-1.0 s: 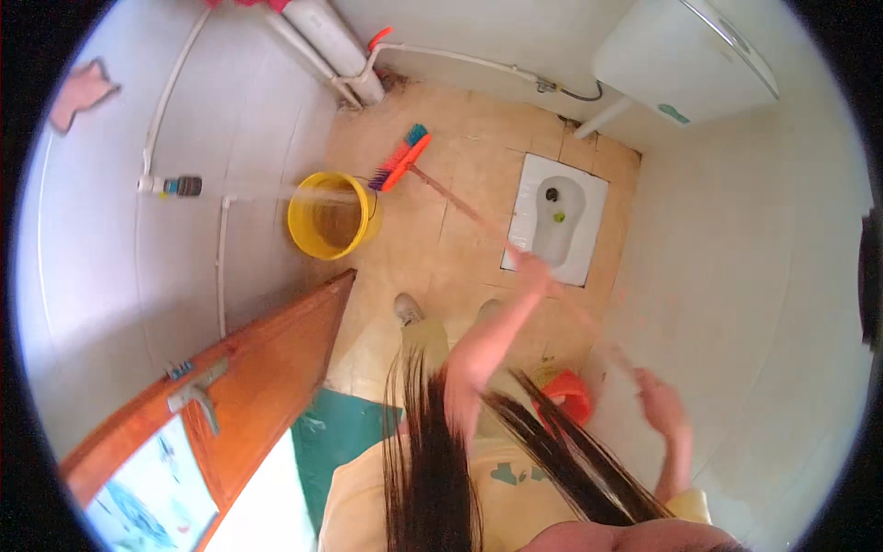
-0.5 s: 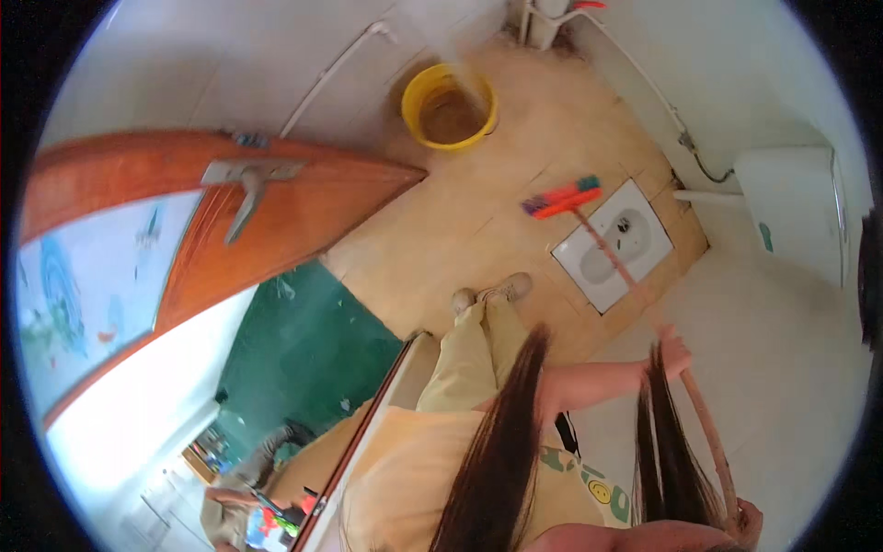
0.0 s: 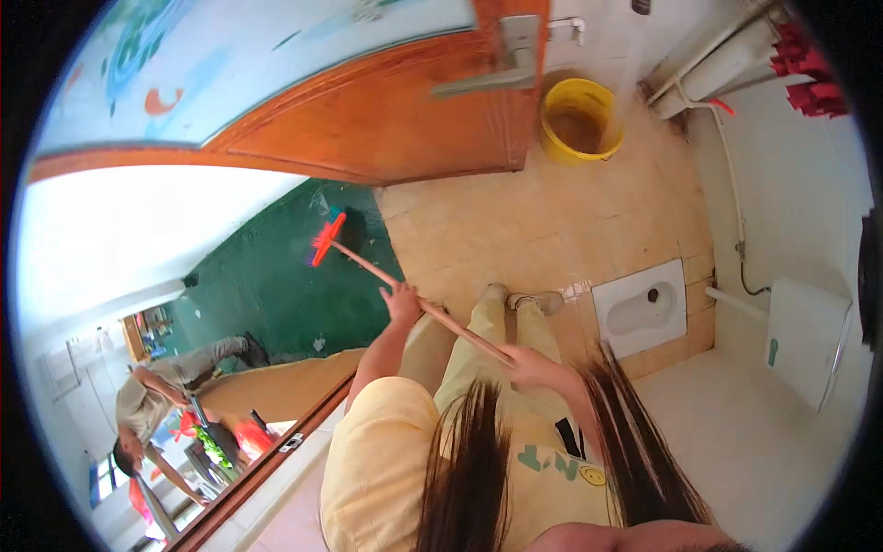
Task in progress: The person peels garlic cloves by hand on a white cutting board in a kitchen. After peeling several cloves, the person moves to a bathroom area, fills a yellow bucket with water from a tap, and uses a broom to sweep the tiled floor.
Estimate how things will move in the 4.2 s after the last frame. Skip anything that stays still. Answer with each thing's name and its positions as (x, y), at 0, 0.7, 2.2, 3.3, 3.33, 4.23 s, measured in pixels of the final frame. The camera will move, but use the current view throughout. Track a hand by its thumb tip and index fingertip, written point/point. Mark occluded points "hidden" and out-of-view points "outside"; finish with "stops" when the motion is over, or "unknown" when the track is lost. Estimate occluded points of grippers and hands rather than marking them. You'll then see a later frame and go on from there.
long-handled broom with orange head: (384, 276) (581, 324) (698, 382) (567, 422) (562, 422) (402, 385)
left hand: (419, 303)/(415, 298) (636, 382)/(632, 380) (664, 434)/(665, 431) (479, 429)/(477, 431) (474, 423)/(472, 425) (371, 311)/(375, 310)
right hand: (505, 375)/(493, 356) (696, 546)/(709, 519) (651, 539)/(653, 532) outside/(390, 551) (385, 548)/(387, 538) (232, 411)/(234, 398)

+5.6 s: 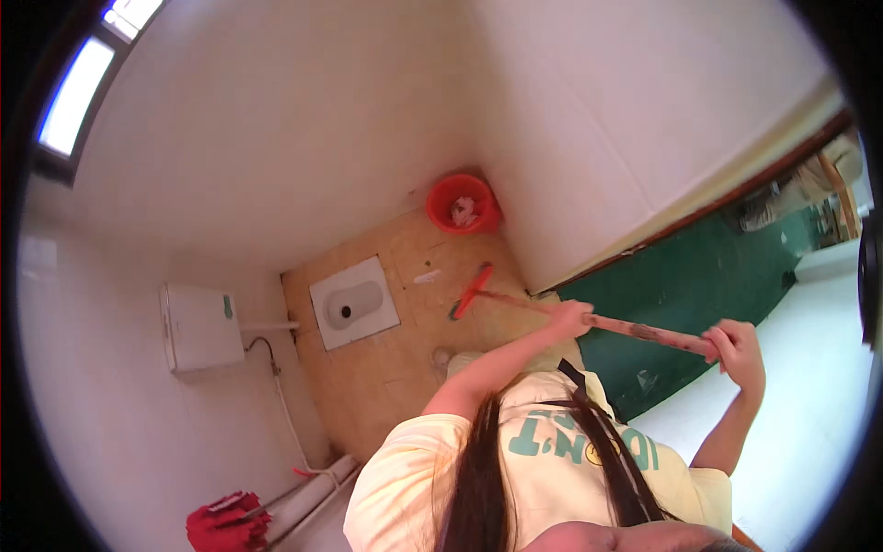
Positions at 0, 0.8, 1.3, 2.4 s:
long-handled broom with orange head: (530, 305) (367, 306) (325, 312) (265, 356)
left hand: (588, 321)/(581, 319) (443, 310)/(439, 307) (380, 311)/(379, 309) (285, 346)/(272, 351)
right hand: (710, 331)/(705, 346) (474, 290)/(481, 297) (393, 296)/(401, 304) (234, 321)/(229, 315)

